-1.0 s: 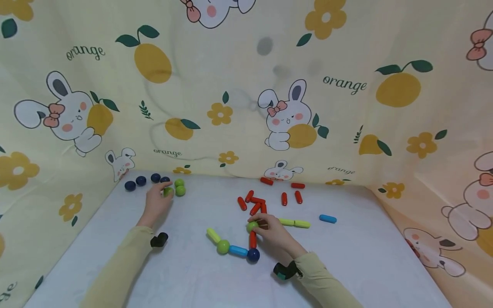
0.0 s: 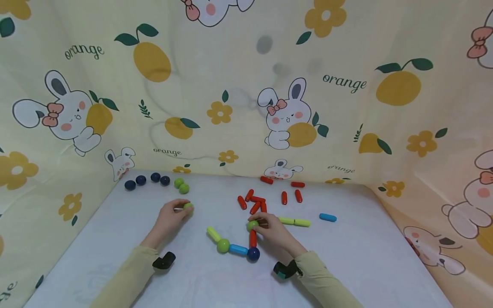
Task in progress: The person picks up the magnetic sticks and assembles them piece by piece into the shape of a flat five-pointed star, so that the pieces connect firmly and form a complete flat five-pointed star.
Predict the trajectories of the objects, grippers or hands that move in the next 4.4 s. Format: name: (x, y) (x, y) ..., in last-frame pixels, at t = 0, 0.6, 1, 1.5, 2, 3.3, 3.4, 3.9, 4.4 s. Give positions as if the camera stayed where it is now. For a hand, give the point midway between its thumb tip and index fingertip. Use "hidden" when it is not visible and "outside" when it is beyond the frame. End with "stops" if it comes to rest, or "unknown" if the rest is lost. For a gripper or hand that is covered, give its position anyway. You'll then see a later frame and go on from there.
magnetic stick and ball assembly: (237, 247) (237, 247) (237, 248) (234, 250) (234, 252) (232, 249) (232, 248) (225, 238) (224, 237)
green magnetic ball: (188, 207) (205, 224) (205, 225) (210, 222) (211, 223) (227, 215) (227, 213) (227, 208) (227, 207)
left hand: (195, 205) (212, 220) (217, 223) (220, 221) (219, 225) (228, 226) (227, 226) (224, 220) (223, 219)
right hand: (255, 223) (255, 223) (255, 224) (257, 230) (259, 233) (262, 243) (263, 243) (285, 226) (292, 217)

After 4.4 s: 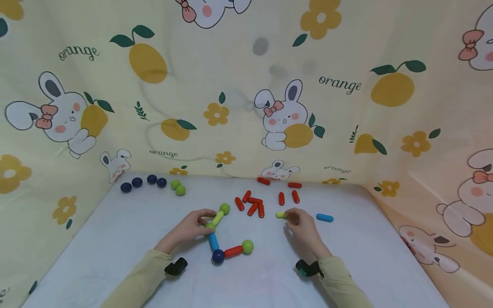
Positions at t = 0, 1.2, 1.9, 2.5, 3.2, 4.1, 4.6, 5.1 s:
magnetic stick and ball assembly: (222, 239) (220, 240) (215, 246) stops
lime magnetic stick: (283, 215) (279, 214) (249, 215) (239, 217) (236, 217) stops
left hand: (221, 221) (220, 223) (216, 227) (216, 229) (216, 230) (229, 214) stops
right hand: (290, 218) (284, 213) (254, 215) (244, 217) (242, 215) (242, 215) (246, 215) (241, 248)

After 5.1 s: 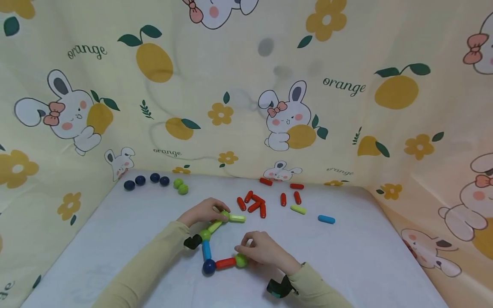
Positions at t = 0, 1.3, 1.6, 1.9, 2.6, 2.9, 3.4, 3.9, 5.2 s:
magnetic stick and ball assembly: (219, 246) (237, 255) stops
green magnetic ball: (224, 216) (212, 246) stops
lime magnetic stick: (236, 219) (217, 231) stops
green magnetic ball: (183, 189) (183, 189) (183, 189) (183, 189) (183, 189) (183, 188) (186, 190) (200, 200) (218, 219)
left hand: (234, 215) (220, 239) (220, 239) (217, 237) (196, 188) (195, 186) (195, 190) (208, 200) (227, 216)
right hand: (243, 248) (253, 225) stops

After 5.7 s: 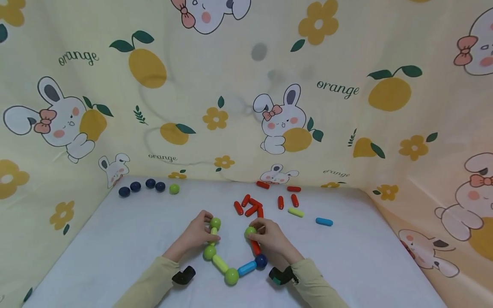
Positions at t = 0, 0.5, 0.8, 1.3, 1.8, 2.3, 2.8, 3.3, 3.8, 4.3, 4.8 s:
magnetic stick and ball assembly: (234, 257) (236, 255) (238, 252) (240, 249) stops
green magnetic ball: (210, 252) (210, 250) (212, 245) stops
lime magnetic stick: (213, 237) (218, 234) (221, 231) (223, 230) (224, 229) (223, 229) (224, 229) (225, 230) (222, 234) stops
green magnetic ball: (215, 223) (222, 223) (228, 221) (229, 221) (230, 221) (229, 221) (231, 222) (232, 221) (231, 222) (229, 221) (233, 222)
red magnetic stick: (260, 212) (260, 212) (260, 212) (260, 212) (260, 211) (258, 213) (245, 225) stops
left hand: (222, 228) (228, 226) (231, 223) (233, 223) (233, 223) (233, 222) (235, 222) (236, 223) (240, 221) stops
right hand: (253, 231) (263, 231) (269, 235) (265, 216) (263, 212) (260, 215) (248, 225) (247, 227) (255, 223) (269, 235) (264, 234)

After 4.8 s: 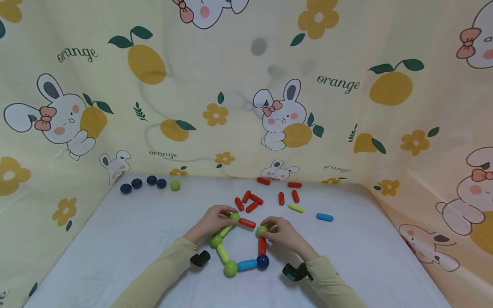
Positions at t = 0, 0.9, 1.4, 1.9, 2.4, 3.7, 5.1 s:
magnetic stick and ball assembly: (241, 245) (242, 245) (234, 243) (227, 241) (227, 241) (220, 238) (217, 237)
green magnetic ball: (216, 241) (217, 241) (213, 233) (206, 230) (205, 230) (200, 229) (196, 230)
lime magnetic stick: (226, 230) (227, 230) (223, 226) (217, 223) (217, 223) (210, 222) (206, 221)
green magnetic ball: (234, 218) (236, 221) (234, 219) (228, 217) (227, 216) (221, 214) (216, 212)
red magnetic stick: (247, 223) (249, 227) (245, 226) (237, 224) (237, 224) (231, 222) (226, 220)
lime magnetic stick: (296, 208) (296, 208) (296, 208) (296, 208) (296, 208) (277, 212) (251, 227)
left hand: (242, 217) (224, 234) (217, 231) (211, 228) (210, 228) (206, 228) (203, 228)
right hand: (264, 230) (264, 228) (260, 231) (251, 229) (276, 211) (279, 212) (255, 226)

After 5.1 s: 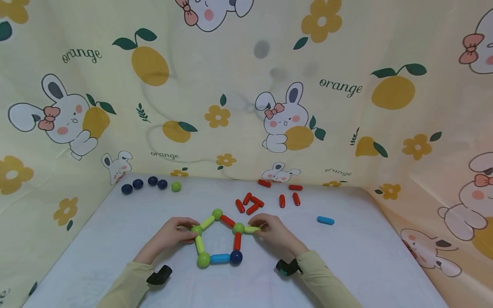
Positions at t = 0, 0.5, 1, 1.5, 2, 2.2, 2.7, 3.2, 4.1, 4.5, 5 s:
blue magnetic stick: (326, 221) (326, 221) (326, 221) (326, 221) (326, 221) (322, 222) (289, 229) (256, 246) (248, 248) stops
right hand: (256, 228) (262, 228) (261, 233) (310, 215) (327, 220) (323, 219) (290, 224) (263, 239) (256, 241) (257, 242) (256, 256)

